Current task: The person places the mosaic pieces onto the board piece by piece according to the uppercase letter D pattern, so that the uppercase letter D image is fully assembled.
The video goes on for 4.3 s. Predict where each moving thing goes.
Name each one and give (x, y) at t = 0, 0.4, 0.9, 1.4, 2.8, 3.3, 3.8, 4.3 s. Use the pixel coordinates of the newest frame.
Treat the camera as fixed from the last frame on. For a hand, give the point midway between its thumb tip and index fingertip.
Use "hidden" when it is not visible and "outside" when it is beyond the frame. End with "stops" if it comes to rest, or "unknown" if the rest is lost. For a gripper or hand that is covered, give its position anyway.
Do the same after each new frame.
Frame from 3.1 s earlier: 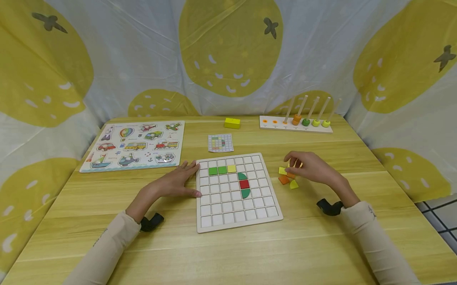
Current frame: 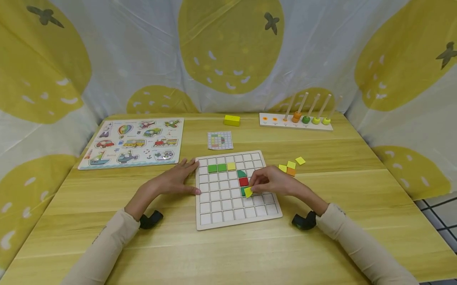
yellow quarter-circle tile: (248, 192) (241, 201) (238, 202) stops
right hand: (247, 191) (240, 199) (237, 201) (235, 201) (260, 171) (284, 169) (288, 173) (288, 170)

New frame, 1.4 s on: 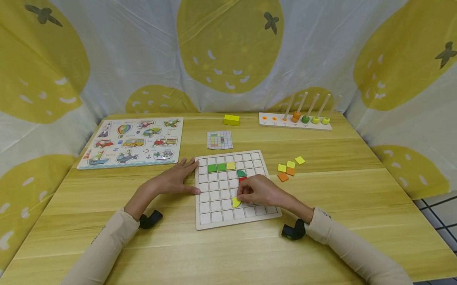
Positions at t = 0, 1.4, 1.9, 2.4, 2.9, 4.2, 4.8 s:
orange square tile: (290, 171) (290, 171) (290, 171) (290, 170) (290, 168) (264, 165) (248, 172)
right hand: (234, 200) (259, 171) (284, 168) (287, 173) (287, 170) (260, 167) (245, 175)

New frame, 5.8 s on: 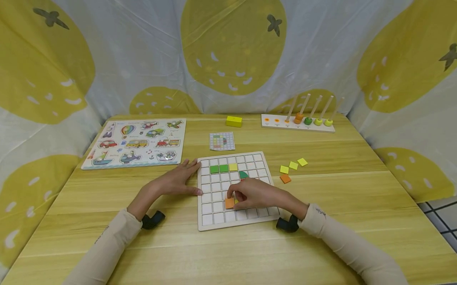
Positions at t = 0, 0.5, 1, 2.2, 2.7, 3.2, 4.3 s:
orange square tile: (286, 178) (286, 178) (286, 178) (286, 178) (286, 179) (283, 179) (249, 181)
right hand: (227, 205) (226, 208) (232, 199) (282, 180) (284, 181) (280, 181) (247, 183)

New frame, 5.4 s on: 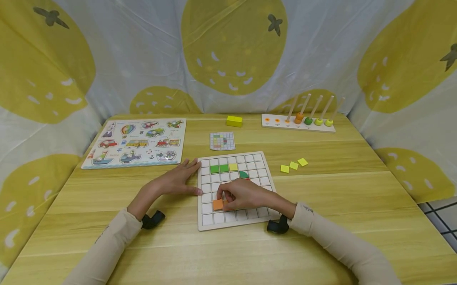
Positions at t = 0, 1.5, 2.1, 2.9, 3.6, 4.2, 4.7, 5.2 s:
yellow square tile: (285, 169) (285, 169) (285, 169) (285, 169) (282, 167) (268, 166) (245, 172) (224, 186)
right hand: (217, 207) (238, 191) (271, 170) (283, 171) (280, 169) (266, 167) (243, 174) (222, 188)

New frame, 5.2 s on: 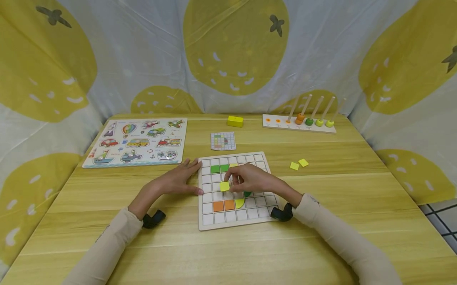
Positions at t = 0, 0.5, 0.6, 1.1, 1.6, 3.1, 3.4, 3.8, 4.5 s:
yellow square tile: (224, 186) (218, 194) stops
yellow square tile: (294, 165) (294, 165) (294, 165) (294, 165) (294, 165) (294, 166) (294, 166) (292, 166) (279, 162)
right hand: (223, 188) (216, 196) (216, 196) (215, 197) (218, 194) (292, 168) (294, 168) (292, 167) (279, 164)

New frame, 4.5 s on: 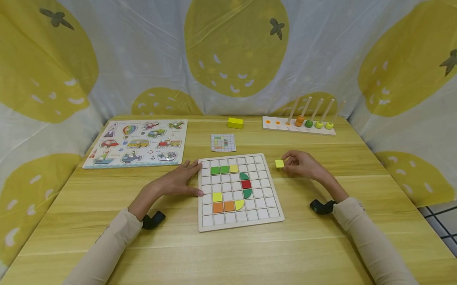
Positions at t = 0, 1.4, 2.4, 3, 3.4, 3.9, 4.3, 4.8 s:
yellow square tile: (279, 163) (225, 177) (216, 185) stops
right hand: (279, 165) (224, 178) (215, 186) (215, 188) (216, 187) (236, 176) (270, 159) (294, 159)

